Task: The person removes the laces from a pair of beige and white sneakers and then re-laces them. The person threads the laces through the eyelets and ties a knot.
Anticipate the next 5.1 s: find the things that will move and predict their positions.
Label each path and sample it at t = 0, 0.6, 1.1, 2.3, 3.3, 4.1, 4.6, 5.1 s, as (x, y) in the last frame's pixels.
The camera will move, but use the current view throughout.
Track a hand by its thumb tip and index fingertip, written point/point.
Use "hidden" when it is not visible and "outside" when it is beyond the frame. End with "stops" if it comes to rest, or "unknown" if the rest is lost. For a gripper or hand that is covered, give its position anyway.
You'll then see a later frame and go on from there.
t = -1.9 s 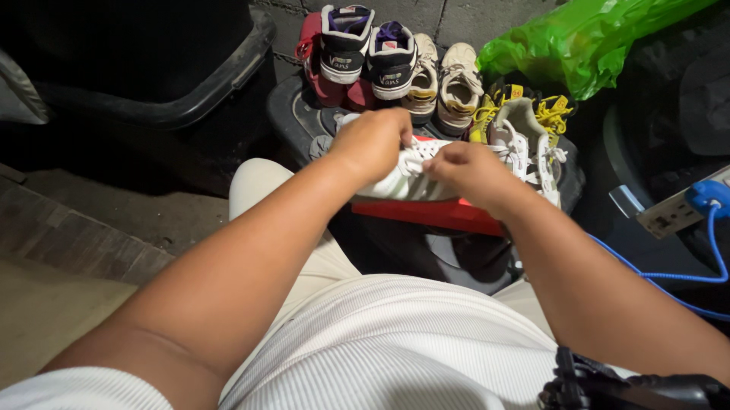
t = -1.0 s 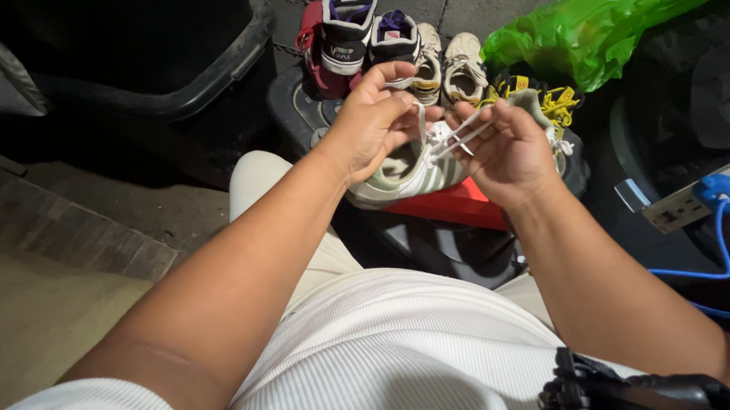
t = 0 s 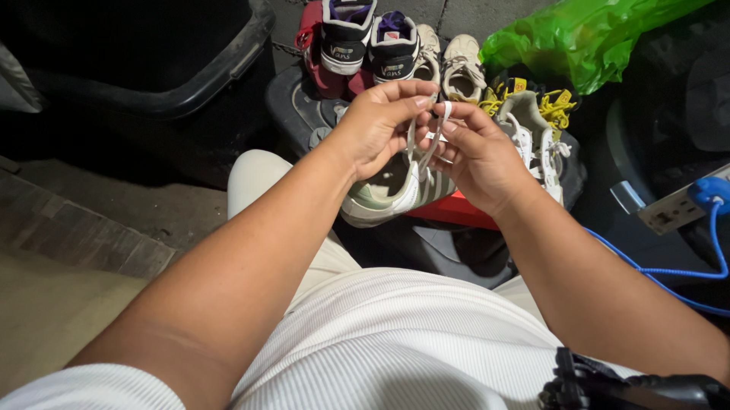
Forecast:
white and beige sneaker with green stripes: (408, 182) (418, 184) (418, 182) (422, 182) (421, 181) (427, 168) (424, 171) (432, 177)
left hand: (423, 98)/(432, 90) (434, 100)/(436, 90) (435, 111)/(436, 109) (444, 120)/(442, 117) (440, 132)/(437, 129) (408, 123)/(407, 123) (409, 118)/(404, 123) (415, 154)/(418, 153)
right hand: (448, 123)/(441, 109) (443, 119)/(446, 113) (448, 126)/(451, 113) (462, 112)/(459, 109) (457, 125)/(458, 118) (480, 152)/(475, 166) (491, 145)/(474, 144) (441, 154)/(445, 154)

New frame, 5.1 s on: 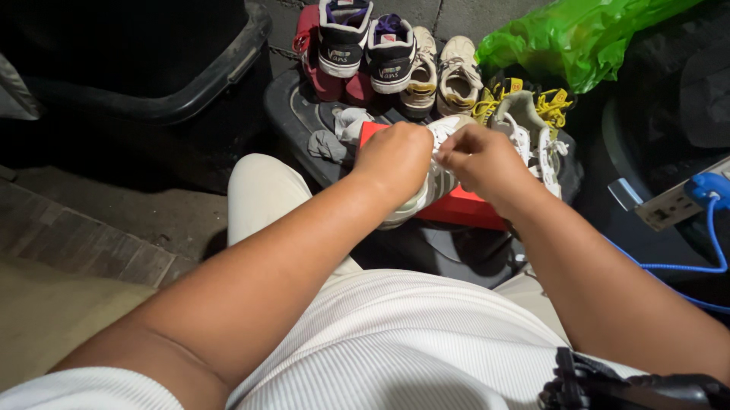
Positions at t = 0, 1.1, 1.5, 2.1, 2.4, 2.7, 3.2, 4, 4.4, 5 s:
left hand: (413, 155)/(417, 154) (434, 151)/(427, 167) (451, 148)/(438, 156) (446, 145)/(444, 149) (451, 144)/(445, 148) (443, 147)/(444, 145) (442, 156)/(442, 151) (439, 155)/(436, 151) (440, 167)/(437, 160) (450, 169)/(433, 154)
right hand: (440, 155)/(444, 155) (455, 146)/(443, 151) (466, 147)/(453, 152) (462, 152)/(457, 157) (461, 152)/(457, 156) (461, 154)/(456, 155) (451, 157)/(450, 154) (444, 165)/(448, 154) (448, 167)/(449, 164) (450, 157)/(452, 154)

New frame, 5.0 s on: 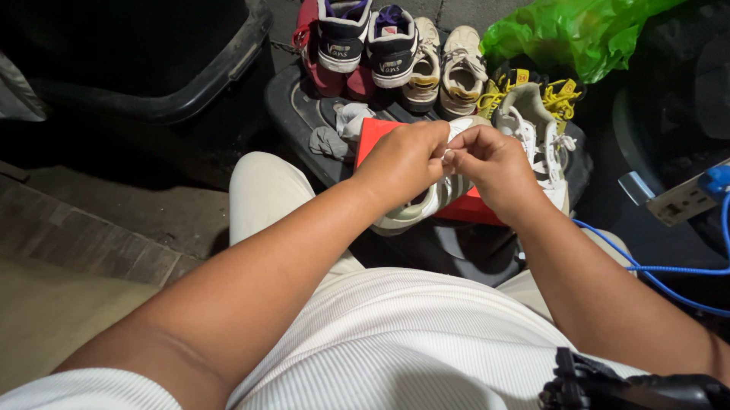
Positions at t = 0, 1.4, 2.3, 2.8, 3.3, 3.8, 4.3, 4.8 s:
left hand: (451, 166)/(433, 152) (439, 157)/(435, 147) (438, 158)/(434, 163) (433, 154)/(431, 158) (434, 154)/(434, 165) (432, 152)/(424, 167) (427, 149)/(434, 158) (436, 162)/(438, 164)
right hand: (451, 154)/(453, 151) (441, 161)/(448, 162) (444, 165)/(452, 164) (444, 165)/(453, 162) (447, 161)/(465, 161) (438, 167)/(446, 157) (447, 165)/(453, 163) (447, 165)/(457, 167)

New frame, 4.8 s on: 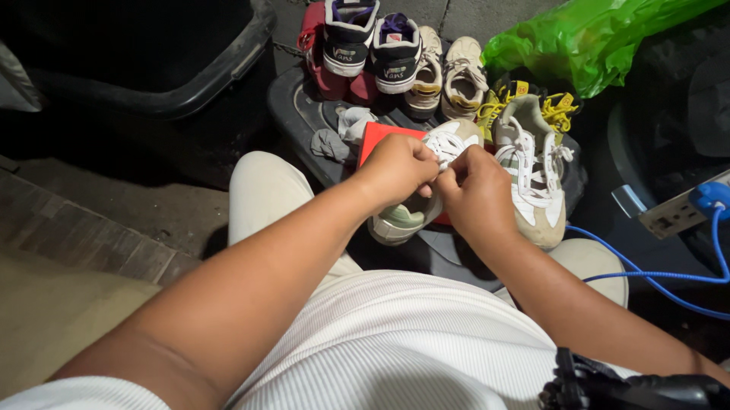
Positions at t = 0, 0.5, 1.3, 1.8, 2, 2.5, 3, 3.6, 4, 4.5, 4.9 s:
white and beige sneaker with green stripes: (431, 184) (431, 179) (429, 179) (427, 180) (431, 179) (409, 155) (409, 160) (409, 158) (406, 154) (406, 142) (415, 150)
left hand: (436, 167)/(438, 169) (425, 159)/(422, 169) (422, 152)/(420, 160) (395, 145)/(387, 145) (408, 182)/(369, 159) (349, 138)/(362, 127) (394, 134)/(390, 119) (402, 133)/(388, 116) (388, 103)/(389, 107) (384, 139)/(367, 161) (418, 185)/(378, 165)
right hand: (447, 171)/(457, 172) (448, 175)/(454, 172) (448, 177)/(455, 179) (468, 171)/(464, 163) (468, 174)/(466, 165) (468, 173)/(477, 139) (443, 192)/(449, 167) (443, 191)/(450, 166) (443, 191)/(451, 165) (444, 189)/(464, 151) (438, 193)/(450, 170)

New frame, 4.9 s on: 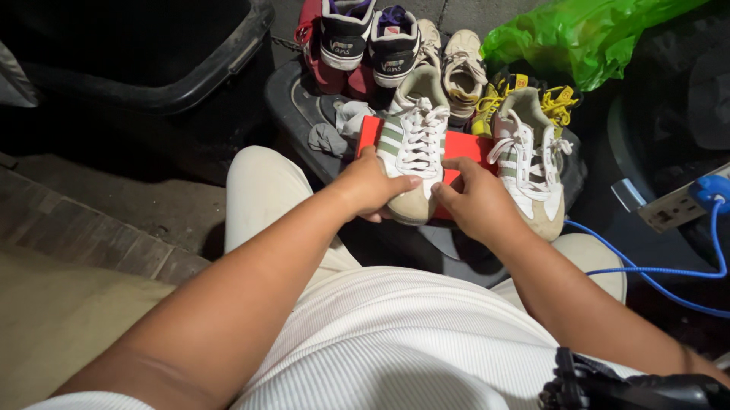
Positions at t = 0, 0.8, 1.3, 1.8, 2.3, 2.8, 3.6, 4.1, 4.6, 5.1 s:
white and beige sneaker with green stripes: (413, 146) (395, 137) (401, 142) (376, 94) (460, 96) (511, 36) (451, 57) stops
white and beige sneaker with green stripes: (529, 162) (525, 159) (481, 149) (463, 156) (463, 156) (463, 156) (493, 174) (461, 168) (449, 180) (448, 187)
left hand: (416, 181)/(377, 162) (346, 146)/(339, 164) (376, 153)/(349, 158) (334, 135)/(341, 126) (377, 83)/(395, 80) (423, 112)/(426, 112) (474, 224)/(483, 148) (448, 201)/(437, 135) (437, 178)/(422, 141) (454, 161)/(459, 134)
right hand: (436, 189)/(448, 166) (508, 180)/(564, 137) (453, 184)/(514, 128) (469, 159)/(515, 122) (546, 72)/(533, 78) (576, 69)/(549, 76) (509, 93)/(497, 102) (486, 142)/(487, 130) (455, 156)/(469, 135) (477, 139)/(479, 138)

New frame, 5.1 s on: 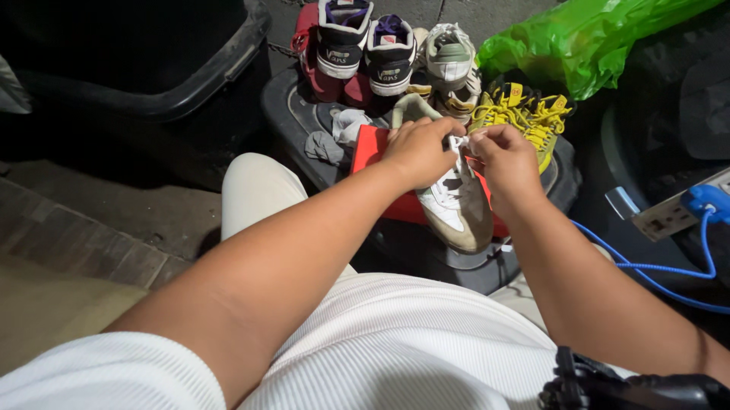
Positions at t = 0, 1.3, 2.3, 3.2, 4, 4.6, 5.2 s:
left hand: (453, 158)/(458, 132) (469, 137)/(467, 142) (465, 148)/(457, 147) (464, 151)/(454, 151) (437, 146)/(450, 141) (442, 143)/(445, 122) (451, 147)/(455, 146)
right hand: (476, 137)/(477, 136) (451, 150)/(462, 137) (458, 145)/(462, 148) (473, 141)/(470, 145) (484, 143)/(496, 129) (460, 155)/(463, 160) (472, 156)/(467, 155)

